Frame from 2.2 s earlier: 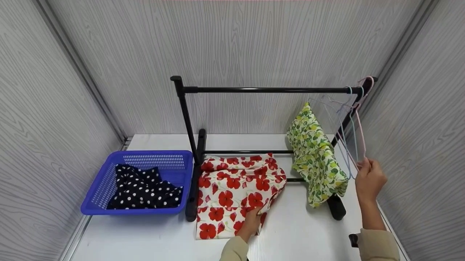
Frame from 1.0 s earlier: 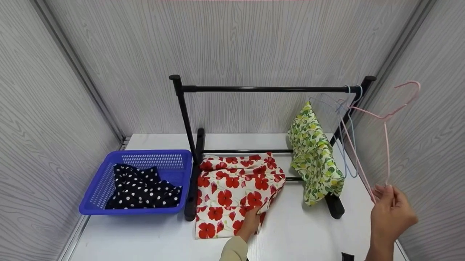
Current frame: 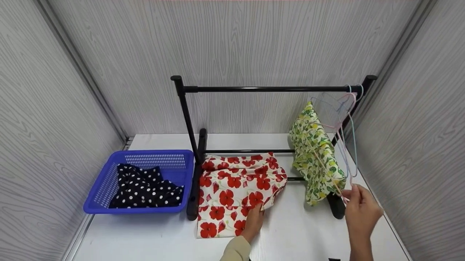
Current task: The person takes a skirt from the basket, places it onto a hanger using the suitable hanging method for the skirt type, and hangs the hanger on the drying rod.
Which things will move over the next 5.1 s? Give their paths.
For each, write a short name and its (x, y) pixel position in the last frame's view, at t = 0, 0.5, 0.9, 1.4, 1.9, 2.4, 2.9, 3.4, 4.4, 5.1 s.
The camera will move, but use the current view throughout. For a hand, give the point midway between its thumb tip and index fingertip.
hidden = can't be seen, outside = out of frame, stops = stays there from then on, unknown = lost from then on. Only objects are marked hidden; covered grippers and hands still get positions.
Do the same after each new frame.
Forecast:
pink wire hanger: (337, 136) (305, 156) (300, 158) (299, 159) (296, 161) (288, 163) (279, 165) (276, 168) stops
white garment with red flowers: (239, 191) (238, 191) (237, 189) (235, 188) (230, 185) (233, 187) (236, 189) stops
left hand: (262, 201) (263, 198) (258, 192) (255, 188) (248, 177) (256, 178) (268, 193) (267, 204) (271, 193) (271, 193)
right hand: (349, 182) (317, 186) (309, 192) (306, 194) (300, 195) (283, 197) (270, 201) (265, 206) (266, 210) (275, 188)

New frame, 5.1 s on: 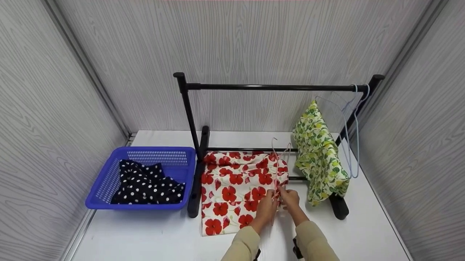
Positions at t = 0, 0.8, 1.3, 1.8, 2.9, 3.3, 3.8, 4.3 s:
pink wire hanger: (277, 164) (267, 159) (266, 161) (262, 158) (248, 154) (252, 153) (256, 156) (271, 161)
white garment with red flowers: (239, 188) (239, 188) (240, 188) (246, 185) (269, 182) stops
left hand: (273, 192) (267, 185) (263, 183) (260, 181) (247, 179) (248, 177) (254, 183) (265, 188)

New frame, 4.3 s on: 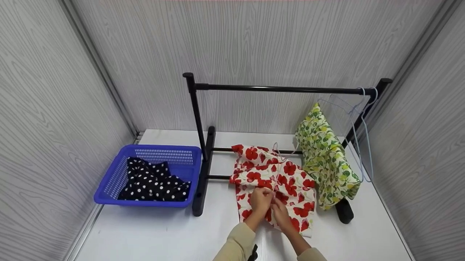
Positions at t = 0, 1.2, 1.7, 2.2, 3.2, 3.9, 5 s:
pink wire hanger: (276, 162) (279, 164) (277, 164) (281, 164) (286, 150) stops
white garment with red flowers: (275, 185) (273, 185) (272, 186) (272, 186) (278, 185) (275, 189) (260, 184)
left hand: (269, 189) (259, 204) (269, 215) (272, 224) (252, 195) (227, 153) unknown
right hand: (267, 195) (273, 195) (276, 195) (278, 194) (303, 183) (312, 184) (311, 185)

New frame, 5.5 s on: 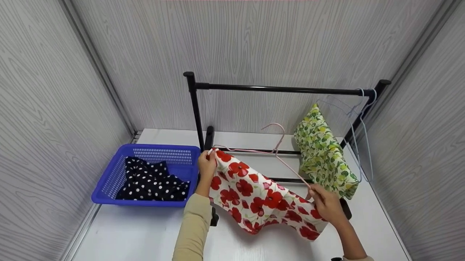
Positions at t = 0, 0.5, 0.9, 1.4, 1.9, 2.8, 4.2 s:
pink wire hanger: (275, 155) (273, 157) (275, 160) (294, 146) (311, 133) (340, 118) (346, 121)
white garment with red flowers: (259, 196) (259, 196) (262, 196) (275, 179) (291, 169) (313, 153) (319, 152)
left hand: (212, 148) (215, 146) (214, 150) (214, 174) (211, 190) (198, 192) (199, 192)
right hand: (306, 188) (306, 190) (307, 192) (318, 184) (328, 174) (342, 155) (350, 155)

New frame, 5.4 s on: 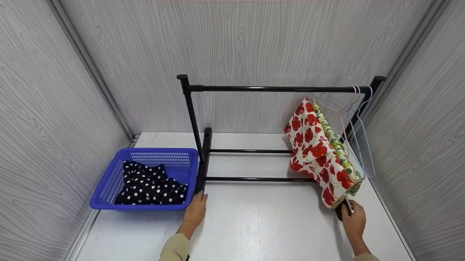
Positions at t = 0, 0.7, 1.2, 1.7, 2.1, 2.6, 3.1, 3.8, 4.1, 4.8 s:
black polka-dot garment: (149, 186) (149, 186) (148, 185) (149, 184) (150, 184) (153, 181) (156, 173) (186, 158) (224, 165) (253, 173)
left hand: (202, 195) (181, 181) (170, 187) (160, 189) (157, 191) (155, 181) (151, 166) (180, 140) (197, 132) (227, 142)
right hand: (343, 200) (338, 209) stops

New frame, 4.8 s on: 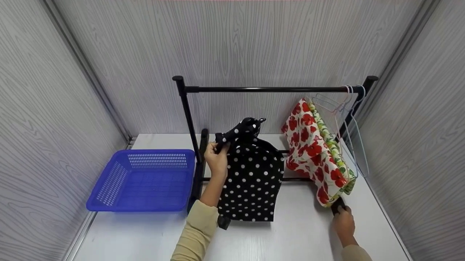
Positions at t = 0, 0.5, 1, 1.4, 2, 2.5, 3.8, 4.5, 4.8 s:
black polka-dot garment: (249, 173) (247, 172) (250, 173) (254, 180) (249, 181) (250, 181) (252, 191) (255, 189) (256, 189)
left hand: (223, 142) (224, 147) (227, 148) (232, 147) (229, 149) (220, 159) (231, 165) (209, 166) (214, 165)
right hand: (335, 206) (321, 213) (285, 182) (279, 158) (283, 150) (280, 145) (271, 158) (292, 159) (289, 158)

